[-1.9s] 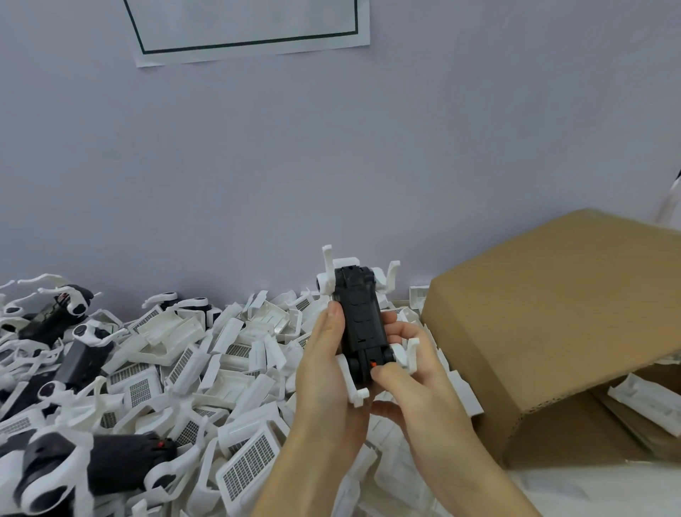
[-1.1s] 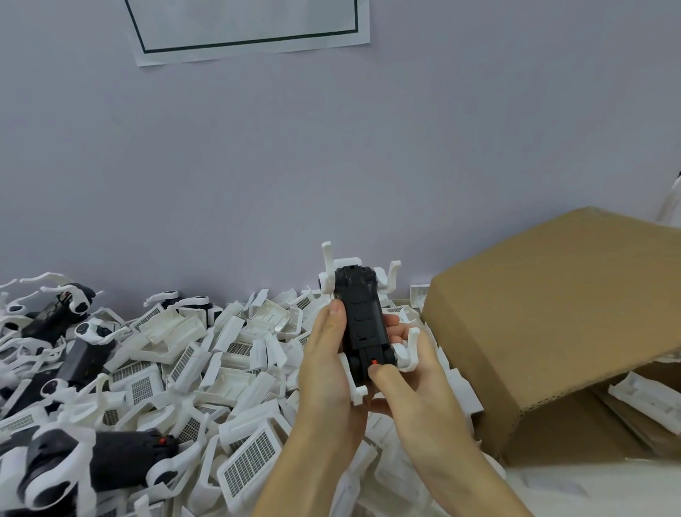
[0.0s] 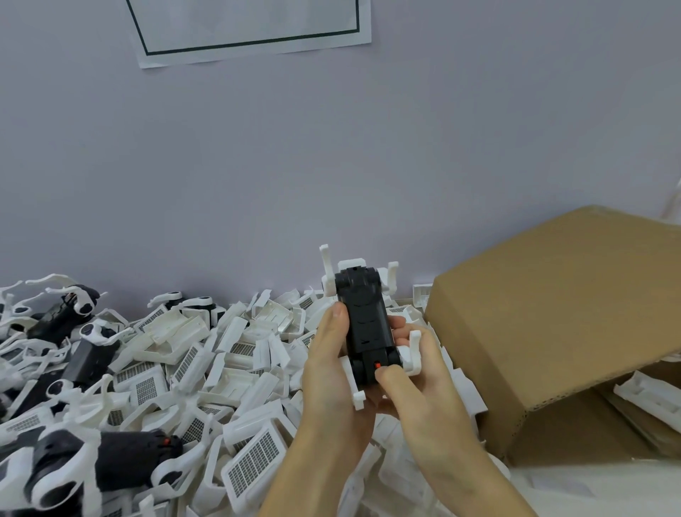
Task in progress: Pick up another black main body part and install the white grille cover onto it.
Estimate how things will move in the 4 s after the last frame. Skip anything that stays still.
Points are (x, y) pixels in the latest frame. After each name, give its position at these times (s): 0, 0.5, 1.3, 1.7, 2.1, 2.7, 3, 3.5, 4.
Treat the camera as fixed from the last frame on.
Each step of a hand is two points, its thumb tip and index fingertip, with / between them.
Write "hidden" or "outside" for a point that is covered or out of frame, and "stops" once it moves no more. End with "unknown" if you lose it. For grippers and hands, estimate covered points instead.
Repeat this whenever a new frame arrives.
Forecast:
black robot dog body with white legs: (366, 323) (363, 320) (361, 323) (362, 322) (358, 323) (356, 322) (347, 310) (381, 313) (336, 314)
left hand: (350, 303)/(389, 310) (349, 303)/(387, 310) (345, 305)/(382, 309) (347, 306)/(380, 307) (343, 305)/(381, 309) (343, 312)/(373, 305) (359, 311)/(366, 309) (381, 304)/(395, 315) (326, 296)/(346, 301)
right hand: (373, 373)/(368, 331) (377, 371)/(373, 326) (367, 366)/(364, 330) (364, 357)/(371, 324) (374, 379)/(362, 328) (385, 337)/(380, 318) (376, 343)/(384, 314) (412, 325)/(379, 321) (406, 353)/(390, 352)

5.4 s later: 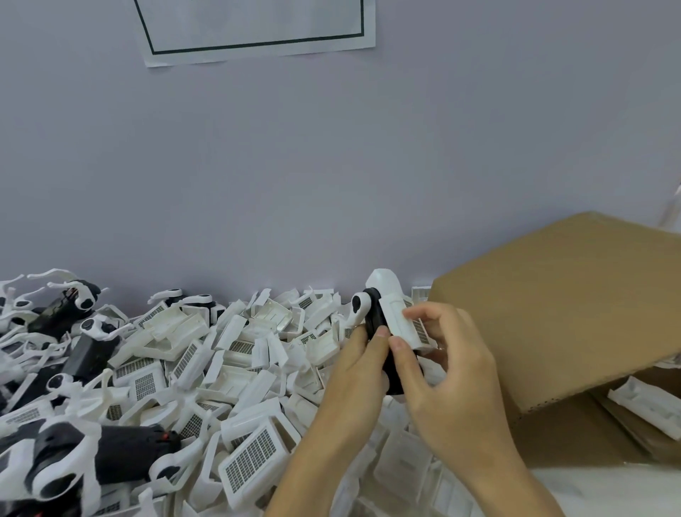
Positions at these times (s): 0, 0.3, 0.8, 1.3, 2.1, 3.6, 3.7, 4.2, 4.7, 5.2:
black robot dog body with white legs: (385, 333) (386, 333) (386, 329) (403, 346) (402, 348) (404, 341) (402, 340) (401, 317) (401, 331) (413, 333)
white grille cover: (406, 323) (400, 329) (391, 327) (403, 348) (401, 349) (403, 331) (400, 328) (398, 304) (412, 314) hidden
left hand: (382, 329)/(412, 338) (371, 324)/(403, 328) (384, 313)/(405, 313) (397, 320)/(427, 324) (408, 299)/(431, 331) (395, 333)/(406, 333) (399, 330)/(416, 332) (373, 311)/(415, 316) (351, 301)/(359, 277) (401, 328)/(394, 295)
right hand: (394, 334)/(402, 314) (379, 353)/(395, 321) (381, 340)/(388, 320) (414, 313)/(375, 312) (413, 312)/(380, 324) (405, 332)/(386, 321) (403, 329)/(386, 322) (390, 334)/(413, 297) (449, 325)/(418, 325) (443, 328)/(407, 326)

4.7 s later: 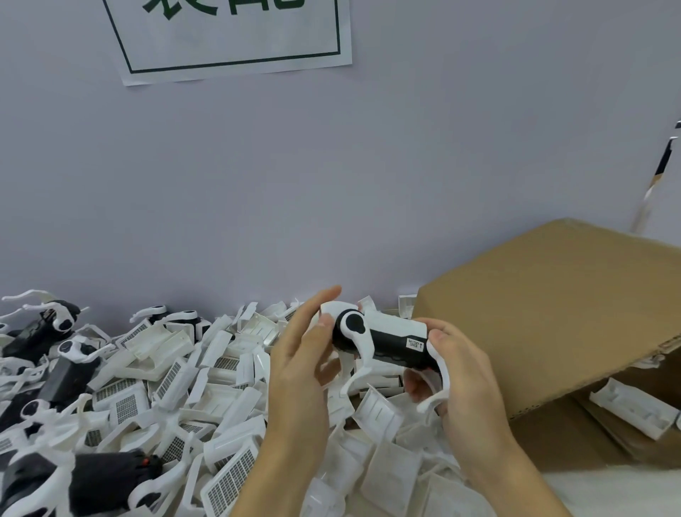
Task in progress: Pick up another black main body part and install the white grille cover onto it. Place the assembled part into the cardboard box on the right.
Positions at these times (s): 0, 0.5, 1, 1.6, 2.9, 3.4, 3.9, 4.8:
black robot dog body with white legs: (383, 343) (394, 345) (369, 342) (377, 339) (437, 302) hidden hidden hidden
white grille cover: (394, 325) hidden hidden (393, 323) (455, 293) hidden hidden hidden
black robot dog body with white legs: (66, 379) (66, 379) (66, 379) (66, 379) (66, 379) hidden hidden (251, 292)
left hand: (332, 314)/(340, 290) (380, 341)/(374, 307) (342, 303)/(329, 299) (321, 311)/(329, 306) (382, 315)/(389, 300) (103, 352)/(118, 328) (76, 387)/(58, 371) (263, 282)/(277, 281)
right hand: (430, 335)/(400, 337) (424, 338)/(389, 338) (428, 327)/(368, 335) (429, 325)/(385, 325) (466, 311)/(433, 323) unknown

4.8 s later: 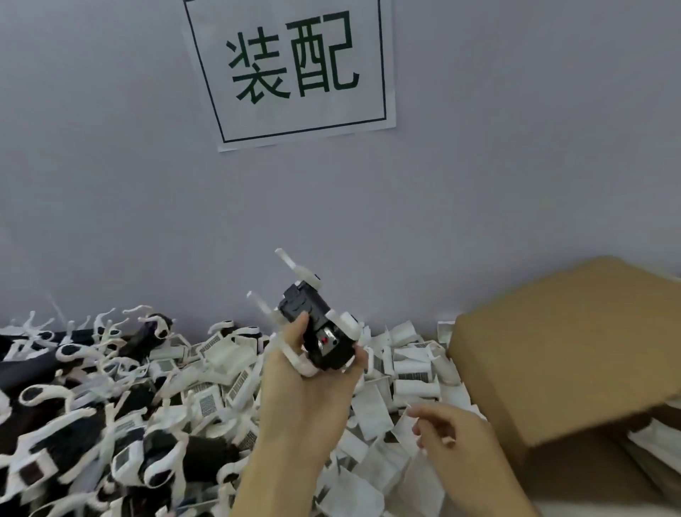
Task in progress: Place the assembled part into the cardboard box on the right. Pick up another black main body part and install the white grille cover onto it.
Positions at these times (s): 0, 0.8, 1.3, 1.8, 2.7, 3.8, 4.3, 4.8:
black robot dog body with white legs: (317, 325) (380, 373) (387, 381) (404, 379) (448, 384) (380, 368) (394, 368) (398, 371)
left hand: (323, 315)/(333, 314) (403, 362)/(378, 361) (399, 344)/(397, 386) (411, 351)/(415, 377) (446, 401)/(447, 392) (386, 339)/(398, 351) (373, 350)/(401, 341) (379, 350)/(409, 346)
right hand: (419, 426)/(401, 421) (436, 412)/(429, 362) (391, 435)/(400, 368) (383, 430)/(412, 384) (435, 364)/(443, 365) (425, 393)/(404, 388) (408, 400)/(396, 376) (404, 410)/(395, 382)

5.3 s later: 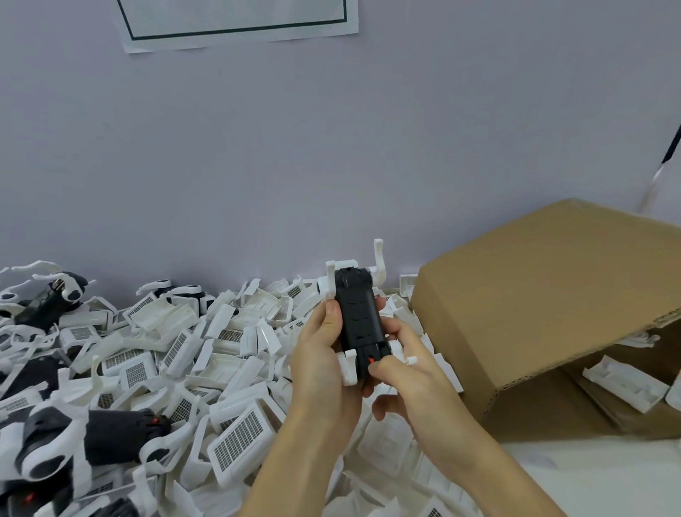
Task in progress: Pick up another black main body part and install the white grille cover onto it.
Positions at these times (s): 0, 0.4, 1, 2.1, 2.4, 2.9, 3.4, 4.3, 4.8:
black robot dog body with white legs: (361, 320) (362, 319) (362, 321) (359, 322) (333, 309) (358, 306) (373, 308) (313, 300) (326, 303)
white grille cover: (385, 442) (385, 442) (385, 442) (385, 442) (385, 442) (385, 442) (385, 442) (381, 440) (399, 355)
left hand: (339, 301)/(369, 291) (342, 301)/(371, 295) (342, 301)/(373, 294) (338, 303)/(369, 297) (336, 297)/(334, 291) (345, 294)/(370, 297) (384, 293)/(384, 302) (323, 288)/(326, 283) (336, 293)/(338, 282)
right hand: (369, 368)/(355, 329) (362, 351)/(356, 325) (371, 364)/(358, 327) (368, 364)/(353, 328) (389, 334)/(391, 296) (354, 337)/(361, 301) (392, 328)/(362, 310) (367, 408)/(360, 390) (411, 336)/(401, 337)

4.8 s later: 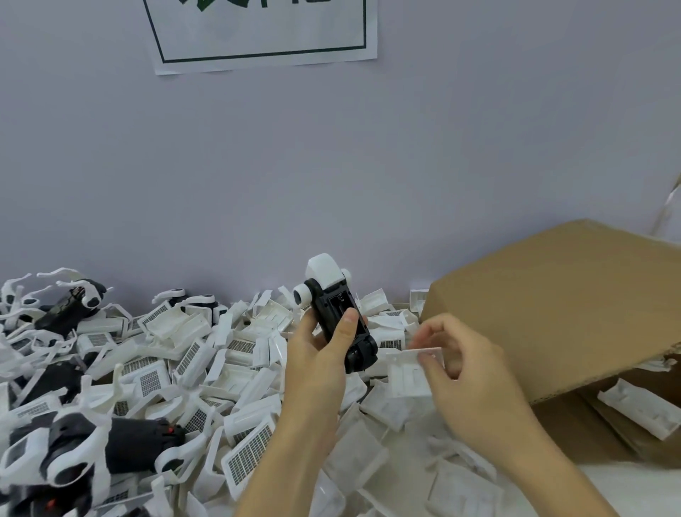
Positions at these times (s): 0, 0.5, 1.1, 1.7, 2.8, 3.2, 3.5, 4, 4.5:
black robot dog body with white legs: (340, 318) (373, 324) (391, 339) (399, 336) (405, 340) (408, 339) (408, 346) (404, 334) (412, 331)
white grille cover: (413, 372) (410, 349) (425, 327) (409, 337) (405, 340) (409, 343) (408, 348) (405, 335) (412, 332)
left hand: (351, 308)/(352, 298) (395, 334)/(393, 316) (376, 320)/(399, 308) (395, 319)/(419, 336) (391, 310)/(422, 315) (392, 301)/(421, 313) (390, 306)/(424, 329) (400, 310)/(413, 314) (401, 321)/(422, 311)
right hand: (425, 353)/(415, 354) (404, 362)/(379, 339) (409, 322)/(422, 317) (391, 322)/(411, 358) (412, 305)/(378, 320) (417, 302)/(385, 314) (414, 308)/(384, 330) (418, 311)/(385, 321) (423, 313)/(395, 318)

